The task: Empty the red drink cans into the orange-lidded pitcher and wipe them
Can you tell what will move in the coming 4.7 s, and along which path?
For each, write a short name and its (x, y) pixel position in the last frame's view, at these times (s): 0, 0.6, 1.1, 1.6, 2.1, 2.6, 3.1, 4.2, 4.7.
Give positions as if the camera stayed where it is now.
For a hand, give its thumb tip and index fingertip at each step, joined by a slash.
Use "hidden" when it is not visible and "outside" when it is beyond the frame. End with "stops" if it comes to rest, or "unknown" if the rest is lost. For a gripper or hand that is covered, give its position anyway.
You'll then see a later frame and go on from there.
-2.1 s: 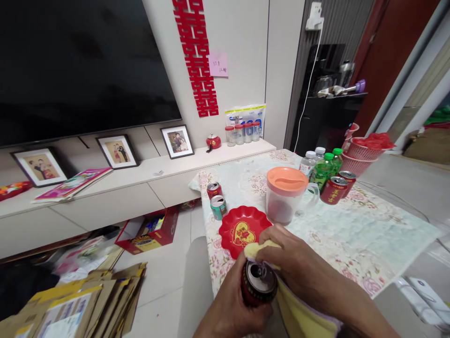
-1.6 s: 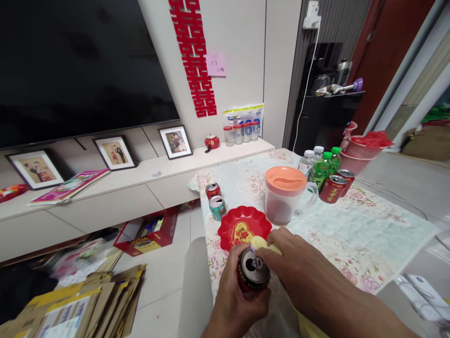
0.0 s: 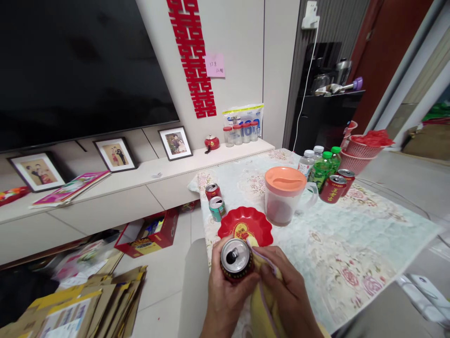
open red drink can: (237, 262) (233, 256) (244, 257) (242, 262) (227, 223) (233, 211) (232, 205) (245, 227) (236, 225)
yellow cloth with purple trim: (263, 305) (258, 301) (259, 307) (257, 301) (251, 283) (256, 258) (261, 258) (265, 263) (260, 263)
left hand: (255, 270)/(233, 240) (250, 262)/(227, 235) (258, 267)/(239, 236) (260, 273)/(240, 246) (241, 219)/(220, 207) (242, 207)/(227, 198) (242, 199)/(225, 194) (257, 228)/(245, 211) (249, 222)/(233, 212)
right hand: (260, 264)/(251, 252) (261, 269)/(253, 251) (263, 257)/(255, 242) (265, 267)/(257, 244) (248, 223)/(237, 222) (246, 205)/(238, 214) (243, 216)/(239, 223) (251, 210)/(240, 217) (253, 215)/(242, 215)

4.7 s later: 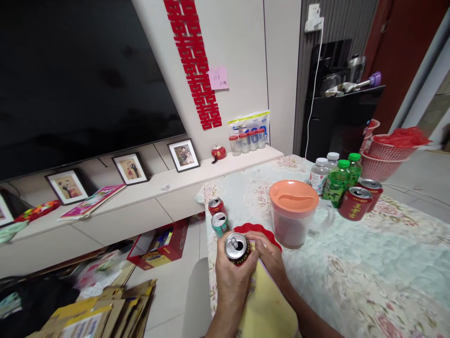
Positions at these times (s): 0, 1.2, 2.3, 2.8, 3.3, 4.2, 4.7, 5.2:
yellow cloth with purple trim: (266, 303) hidden hidden (272, 300) (267, 304) (273, 301) (276, 299) (266, 304)
left hand: (252, 248)/(235, 234) (244, 238)/(230, 229) (243, 240)/(229, 234) (249, 244)/(238, 233) (252, 249)/(242, 235) (239, 239)/(226, 233) (247, 247)/(233, 226) (249, 245)/(238, 232)

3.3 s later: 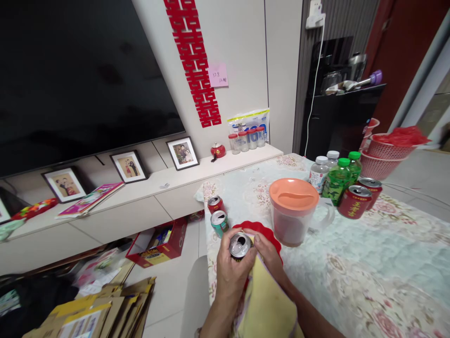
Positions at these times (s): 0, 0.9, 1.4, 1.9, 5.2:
open red drink can: (241, 249) (232, 245) (237, 244) (238, 245) (231, 242)
yellow cloth with purple trim: (266, 301) (272, 298) (275, 296) (265, 301) hidden
left hand: (251, 246)/(241, 233) (239, 237)/(225, 231) (246, 245)/(232, 223) (248, 243)/(237, 230) (235, 240)/(224, 222)

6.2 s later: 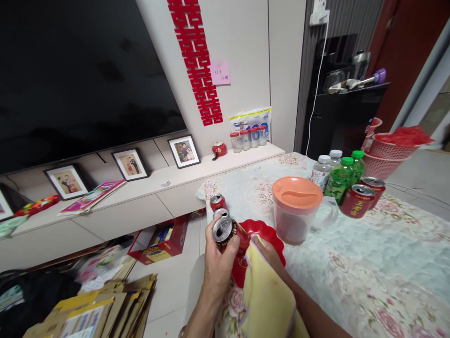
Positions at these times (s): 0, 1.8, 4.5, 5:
open red drink can: (230, 236) (235, 243) (249, 248) (241, 239)
left hand: (237, 233)/(221, 219) (247, 237)/(232, 226) (263, 255)/(250, 231) (248, 234)/(237, 225)
right hand: (252, 234)/(248, 250) (255, 236)/(246, 228) unknown

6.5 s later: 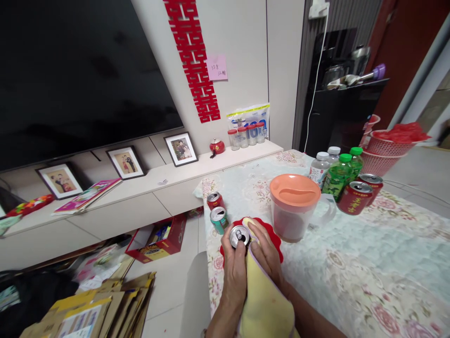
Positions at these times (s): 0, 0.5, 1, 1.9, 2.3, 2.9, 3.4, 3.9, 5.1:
left hand: (237, 238)/(232, 225) (245, 241)/(236, 226) (243, 252)/(234, 227) (240, 258)/(234, 228) (241, 254)/(234, 228) (238, 259)/(235, 231) (243, 251)/(234, 231) (242, 257)/(233, 233) (246, 252)/(236, 226)

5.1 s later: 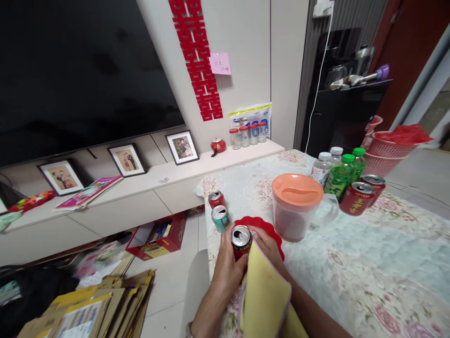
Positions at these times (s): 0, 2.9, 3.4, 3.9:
open red drink can: (241, 243) (243, 240) (242, 243) (230, 244)
left hand: (247, 250)/(238, 225) (251, 248)/(238, 222) (250, 248)/(237, 223) (239, 247)/(221, 225)

